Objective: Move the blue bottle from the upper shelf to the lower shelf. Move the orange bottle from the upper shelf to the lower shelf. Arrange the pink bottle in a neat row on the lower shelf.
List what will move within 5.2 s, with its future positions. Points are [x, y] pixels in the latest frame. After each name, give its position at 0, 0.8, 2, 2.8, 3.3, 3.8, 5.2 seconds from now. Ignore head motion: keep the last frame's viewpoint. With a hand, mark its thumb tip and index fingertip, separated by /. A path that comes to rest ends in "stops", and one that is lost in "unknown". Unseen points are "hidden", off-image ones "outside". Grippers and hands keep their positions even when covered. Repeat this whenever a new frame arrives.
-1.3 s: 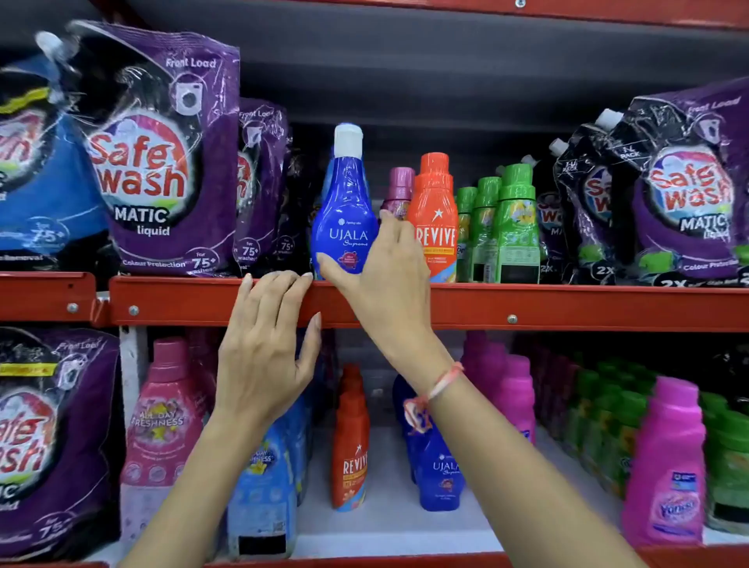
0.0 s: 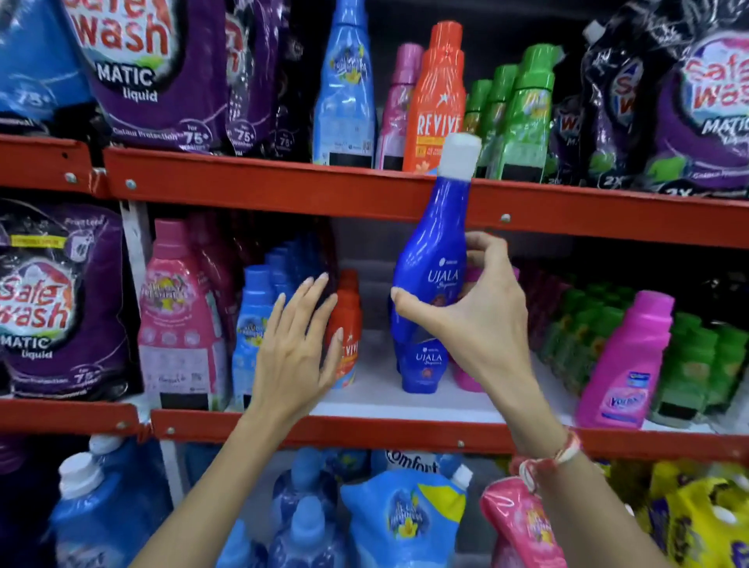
dark blue Ujala bottle with white cap: [434, 260] [432, 363] stops
orange Revive bottle: [438, 103] [438, 103] [438, 100] [470, 123] [380, 316] [354, 362] [355, 364]
left hand: [336, 330]/[331, 294] [333, 414]/[335, 407] [335, 411]/[339, 416] [335, 413]/[338, 416] [336, 415]/[339, 419] [336, 411]/[338, 409] [333, 416]/[330, 408]
right hand: [395, 292]/[456, 239] [407, 398]/[451, 357] [408, 138]/[472, 97] [431, 146]/[449, 137] [356, 351]/[393, 308] [339, 382]/[369, 353] [584, 385]/[658, 383]

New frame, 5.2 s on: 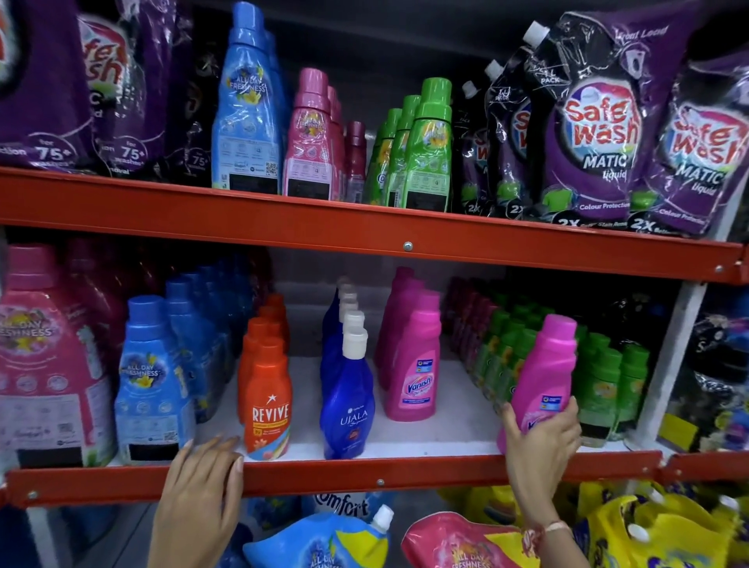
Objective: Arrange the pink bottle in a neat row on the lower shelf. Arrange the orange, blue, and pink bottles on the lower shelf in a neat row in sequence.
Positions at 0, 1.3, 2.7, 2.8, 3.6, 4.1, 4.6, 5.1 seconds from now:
orange Revive bottle: [268, 401] [268, 401] [244, 404] stops
pink Vanish bottle: [542, 382] [438, 381] [440, 383] [440, 383] [440, 383] [440, 383] [440, 384] [434, 382]
left hand: [237, 463]/[239, 452] [240, 462]/[245, 459] [195, 405]/[236, 410] [204, 405]/[243, 411] [321, 401]/[348, 399] [317, 395]/[329, 384] [415, 414]/[412, 403] [410, 389]/[414, 396]
right hand: [504, 411]/[570, 405] [411, 405]/[458, 383] [267, 403]/[246, 423] [261, 396]/[237, 424] [377, 394]/[358, 405] [397, 390]/[373, 407] [482, 381]/[461, 398] [470, 378]/[438, 402]

